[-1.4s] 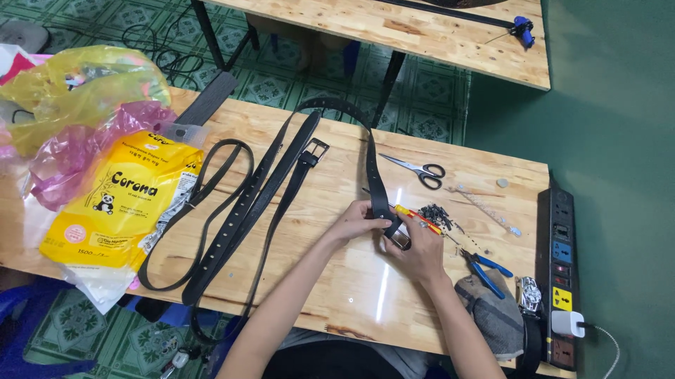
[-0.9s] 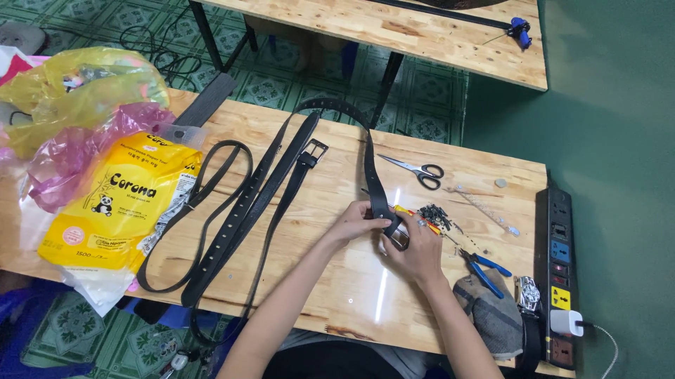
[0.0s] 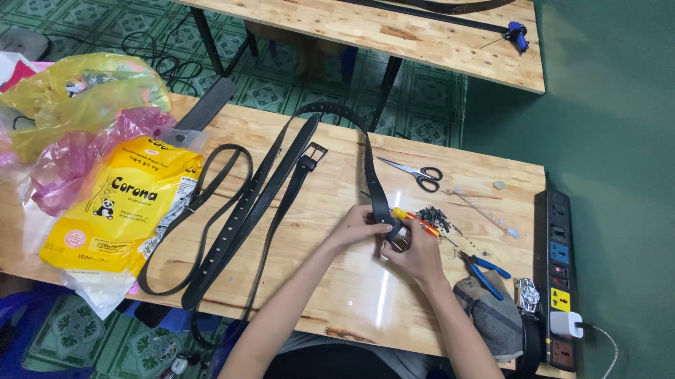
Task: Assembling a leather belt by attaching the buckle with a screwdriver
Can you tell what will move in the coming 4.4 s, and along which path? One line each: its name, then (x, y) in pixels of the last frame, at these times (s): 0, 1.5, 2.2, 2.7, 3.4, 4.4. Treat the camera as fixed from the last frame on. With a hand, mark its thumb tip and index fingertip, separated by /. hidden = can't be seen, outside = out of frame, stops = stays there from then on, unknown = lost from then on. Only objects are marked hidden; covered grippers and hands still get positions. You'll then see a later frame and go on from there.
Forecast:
black leather belt with punched holes and metal buckle: (370, 172) (357, 139) stops
left hand: (393, 230)/(392, 219) (361, 157)/(366, 152) (350, 163)/(355, 158) (350, 162)/(354, 160) (353, 165)/(356, 162) (355, 166)/(358, 160)
right hand: (386, 244)/(401, 224) (321, 307)/(321, 303) (330, 307)/(329, 304) (323, 324)/(332, 338) (349, 296)/(339, 266) (348, 377)/(334, 365)

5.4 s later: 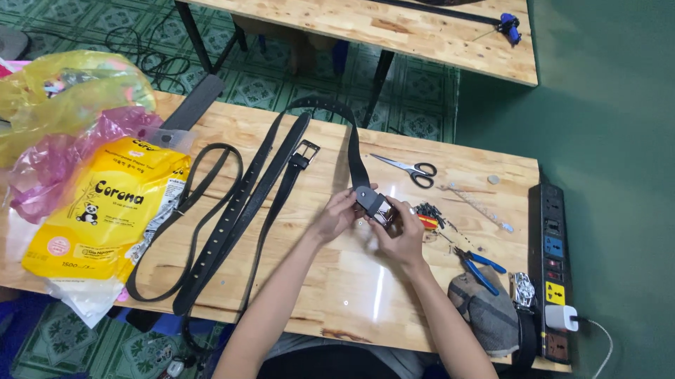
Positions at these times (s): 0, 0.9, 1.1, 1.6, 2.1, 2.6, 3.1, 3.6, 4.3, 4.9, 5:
black leather belt with punched holes and metal buckle: (355, 163) (335, 170) (334, 170) (336, 172) (331, 162) (338, 165) (346, 168) (339, 175) (342, 171) stops
left hand: (358, 188)/(370, 188) (372, 216)/(370, 191) (374, 217)/(371, 192) (376, 221)/(375, 197) (376, 214)/(374, 192) (378, 207)/(379, 194) (382, 210)/(383, 197) (380, 206)/(378, 205) stops
right hand: (367, 221)/(385, 197) (368, 224)/(384, 200) (370, 223)/(384, 200) (367, 225)/(383, 202) (371, 219)/(386, 195) (369, 227)/(389, 207) (375, 229)/(392, 211) stops

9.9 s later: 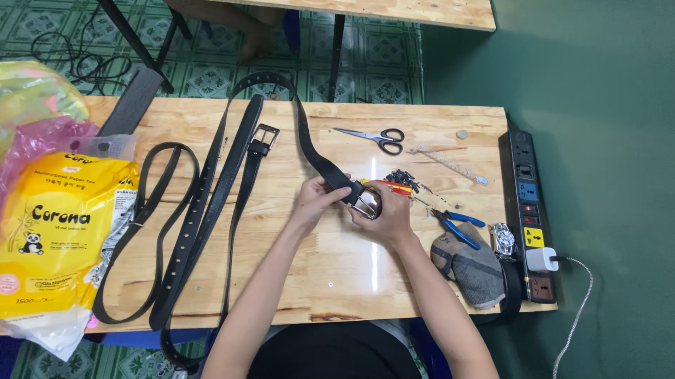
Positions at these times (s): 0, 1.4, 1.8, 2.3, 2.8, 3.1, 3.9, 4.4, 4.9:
left hand: (355, 190)/(349, 179) (350, 210)/(347, 188) (348, 212)/(346, 190) (350, 208)/(346, 187) (356, 191)/(349, 180) (357, 193)/(351, 181) (359, 195)/(352, 181) (350, 210)/(349, 182) (348, 209)/(346, 180)
right hand: (350, 208)/(365, 186) (346, 215)/(352, 186) (343, 217)/(350, 187) (345, 212)/(358, 187) (347, 212)/(360, 185) (348, 214)/(358, 186) (345, 211)/(356, 187) (350, 213)/(361, 187) (349, 214)/(355, 184)

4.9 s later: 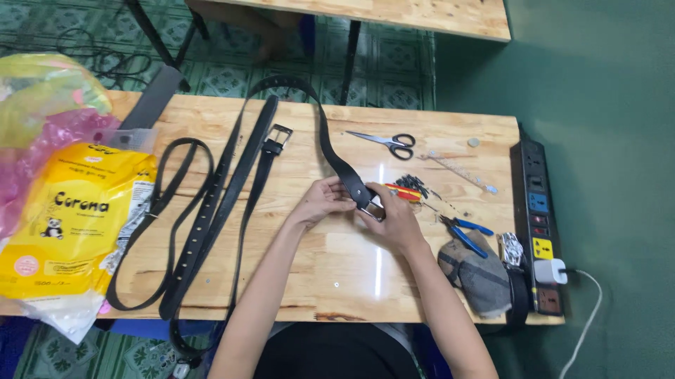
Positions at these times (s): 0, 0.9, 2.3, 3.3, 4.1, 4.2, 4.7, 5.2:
black leather belt with punched holes and metal buckle: (328, 151) (325, 153) (327, 154) (332, 153) (332, 151) (340, 149) (344, 153) (344, 154)
right hand: (358, 215)/(365, 185) (355, 216)/(364, 188) (354, 217)/(363, 193) (364, 214)/(371, 191) (363, 217)/(369, 185) (361, 214)/(367, 184) (367, 223)/(377, 194) (365, 215)/(378, 195)

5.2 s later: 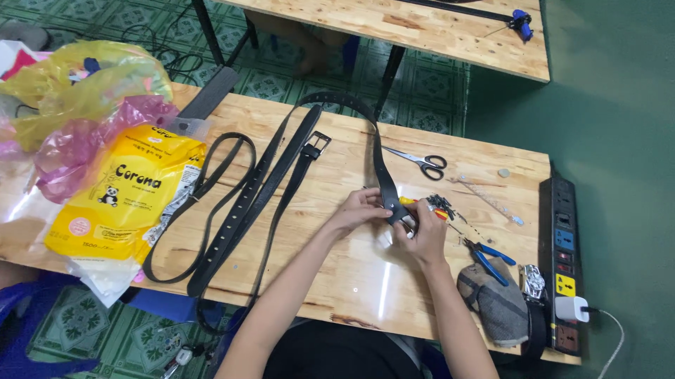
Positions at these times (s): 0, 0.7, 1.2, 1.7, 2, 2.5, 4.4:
black leather belt with punched holes and metal buckle: (380, 165) (376, 158) (350, 165) (347, 162) (349, 159) (348, 155) (357, 146)
left hand: (392, 215)/(392, 196) (394, 207)/(387, 197) (394, 213)/(387, 172) (397, 209)/(390, 183) (394, 199)/(385, 178) (395, 207)/(378, 170) (381, 189)/(362, 164)
right hand: (393, 226)/(407, 209) (390, 218)/(407, 200) (390, 220)/(402, 202) (390, 216)/(404, 197) (391, 216)/(403, 193) (390, 214)/(410, 198) (601, 230)/(572, 276)

